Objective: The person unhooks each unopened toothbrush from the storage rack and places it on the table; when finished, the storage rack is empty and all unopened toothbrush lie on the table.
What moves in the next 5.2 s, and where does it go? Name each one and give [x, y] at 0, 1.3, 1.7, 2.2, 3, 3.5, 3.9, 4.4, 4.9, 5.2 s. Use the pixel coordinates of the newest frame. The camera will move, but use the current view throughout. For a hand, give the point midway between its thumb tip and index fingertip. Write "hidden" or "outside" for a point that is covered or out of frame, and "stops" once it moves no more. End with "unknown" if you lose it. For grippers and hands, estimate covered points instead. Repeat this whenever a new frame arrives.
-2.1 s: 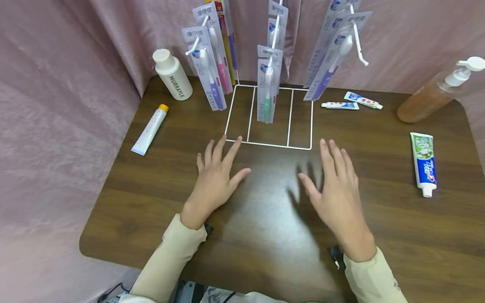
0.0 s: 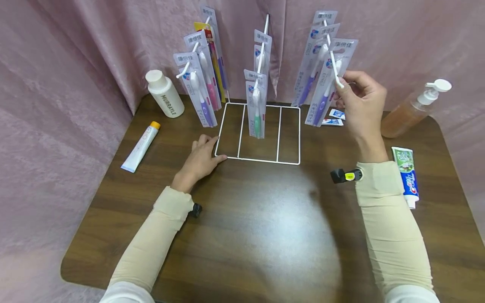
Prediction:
packaged purple toothbrush: [328, 86] [311, 166] stops
packaged purple toothbrush: [312, 68] [312, 68] [312, 68] [312, 68] [312, 68] [312, 68] [312, 68] [314, 69] [324, 69] [331, 77]
right hand: [333, 78] [312, 151] [312, 153] [313, 153] [313, 154] [321, 101] [317, 69] [313, 73] [323, 73] [330, 82]

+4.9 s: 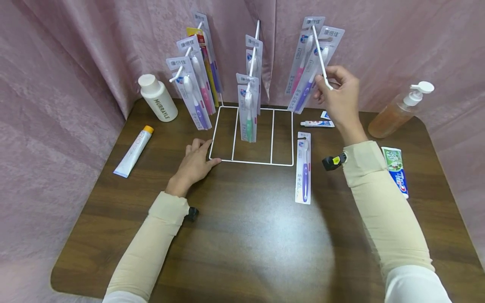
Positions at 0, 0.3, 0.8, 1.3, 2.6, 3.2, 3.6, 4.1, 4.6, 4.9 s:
packaged purple toothbrush: [314, 72] [320, 80] [329, 115] [323, 155] [319, 169] stops
right hand: [313, 76] [320, 85] [330, 111] [325, 144] [321, 160] [321, 160] [321, 161] [322, 145] [314, 83] [311, 60]

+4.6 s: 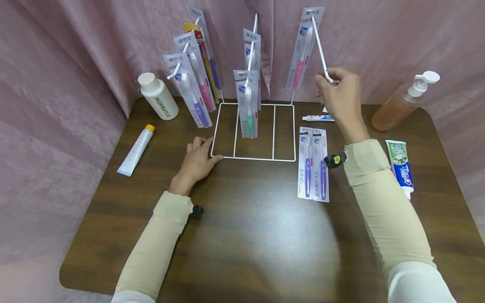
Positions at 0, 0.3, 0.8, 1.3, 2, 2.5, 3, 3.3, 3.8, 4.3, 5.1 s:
packaged pink toothbrush: [304, 51] [304, 51] [303, 52] [307, 55] [321, 66] [331, 94] [340, 145] [338, 157] [336, 164] stops
right hand: [314, 76] [311, 54] [306, 51] [308, 49] [325, 60] [336, 84] [345, 126] [341, 138] [337, 147] stops

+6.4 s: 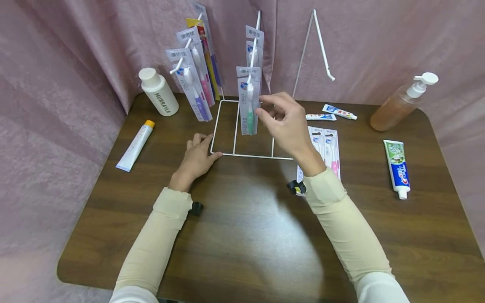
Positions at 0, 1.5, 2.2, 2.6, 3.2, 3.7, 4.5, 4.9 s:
packaged green toothbrush: [249, 102] [270, 103] [314, 135] [347, 146] [351, 163] [351, 164] [353, 166] [355, 166]
right hand: [255, 105] [276, 107] [318, 130] [353, 137] [352, 151] [350, 155] stops

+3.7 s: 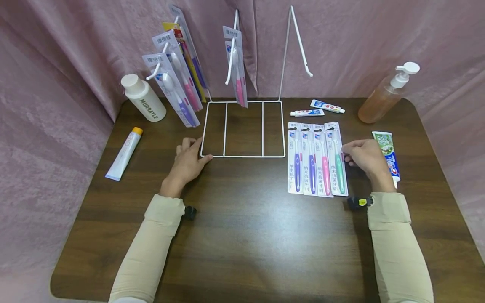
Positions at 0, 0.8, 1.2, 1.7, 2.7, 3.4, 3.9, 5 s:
packaged pink toothbrush: [236, 68] [236, 68] [236, 68] [236, 68] [236, 68] [239, 67] [251, 82] [308, 126]
right hand: [340, 149] [339, 153] [339, 153] [330, 134] [242, 79] [244, 78] [256, 90] [310, 122]

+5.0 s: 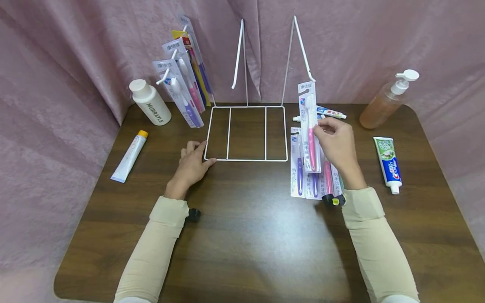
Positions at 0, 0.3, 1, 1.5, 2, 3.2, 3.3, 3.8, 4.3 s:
packaged pink toothbrush: [310, 130] [338, 137] [353, 161] [351, 165] stops
left hand: [209, 149] [209, 149] [209, 148] [208, 149] [208, 148] [208, 149] [208, 149] [196, 137] [173, 105]
right hand: [312, 127] [340, 131] [356, 154] [355, 158] [354, 160] [278, 148] stops

